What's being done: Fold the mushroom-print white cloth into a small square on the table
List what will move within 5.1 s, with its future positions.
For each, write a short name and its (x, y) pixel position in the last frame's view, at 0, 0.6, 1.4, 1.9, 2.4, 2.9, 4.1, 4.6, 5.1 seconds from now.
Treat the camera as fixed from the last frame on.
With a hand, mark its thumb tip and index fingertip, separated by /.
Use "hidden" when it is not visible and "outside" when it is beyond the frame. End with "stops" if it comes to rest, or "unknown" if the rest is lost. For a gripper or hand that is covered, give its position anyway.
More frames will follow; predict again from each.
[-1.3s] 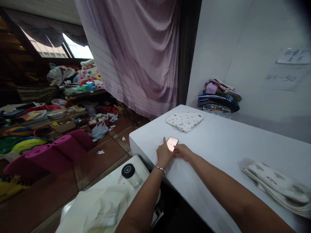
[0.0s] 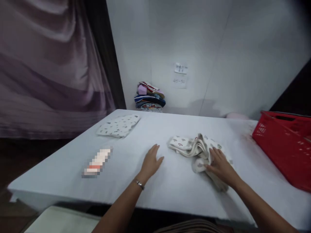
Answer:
mushroom-print white cloth: (200, 154) (225, 157) (205, 153) (198, 154) (206, 157) (209, 166) (199, 161) (203, 163) (198, 166)
left hand: (160, 156)/(159, 146) (181, 139)/(183, 138) (157, 142)/(160, 134) (154, 148)/(158, 140) (148, 146)/(154, 142) (149, 178)/(151, 164) (196, 166)/(196, 166) (108, 136)/(114, 129) (162, 160)/(155, 145)
right hand: (207, 162)/(208, 149) (243, 155)/(233, 146) (210, 130)/(203, 127) (214, 189)/(205, 179) (252, 181)/(246, 177) (233, 147)/(231, 153) (219, 171)/(211, 169) (255, 162)/(251, 161) (228, 181)/(216, 169)

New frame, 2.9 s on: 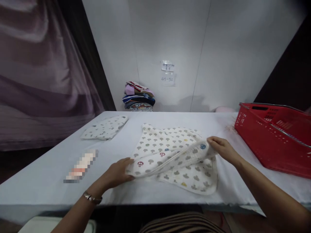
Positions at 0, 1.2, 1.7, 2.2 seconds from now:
mushroom-print white cloth: (175, 159) (165, 159) (159, 159) (171, 162)
left hand: (132, 176)/(136, 163) (173, 160)/(175, 160) (83, 139)/(91, 132) (145, 158)/(139, 144)
right hand: (207, 139)/(207, 145) (199, 163)/(192, 162) (230, 151)/(227, 150) (206, 171)/(197, 161)

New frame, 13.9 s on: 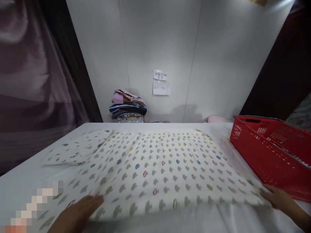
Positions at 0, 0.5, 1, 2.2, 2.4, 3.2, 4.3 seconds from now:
mushroom-print white cloth: (155, 172) (159, 182) (157, 177) (148, 188) (147, 190) (151, 187) (149, 186)
right hand: (258, 189)/(258, 189) (237, 175)/(238, 172) (216, 151)/(215, 151) unknown

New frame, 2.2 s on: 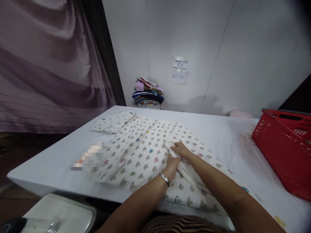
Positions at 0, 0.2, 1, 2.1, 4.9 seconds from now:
mushroom-print white cloth: (160, 159) (160, 159) (163, 157) (161, 155) (181, 164)
left hand: (182, 160)/(178, 152) (182, 157)/(177, 151) (178, 157)/(178, 158) (181, 152)/(177, 148) (181, 134)/(181, 136)

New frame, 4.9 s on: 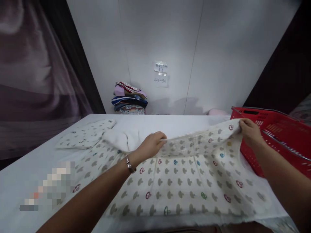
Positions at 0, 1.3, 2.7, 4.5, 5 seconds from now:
mushroom-print white cloth: (168, 172) (162, 183) (160, 176) (166, 180) (165, 183)
left hand: (165, 140)/(166, 142) (173, 170)/(177, 168) (126, 177)/(129, 177) (122, 154)/(122, 158) (130, 159)/(125, 165)

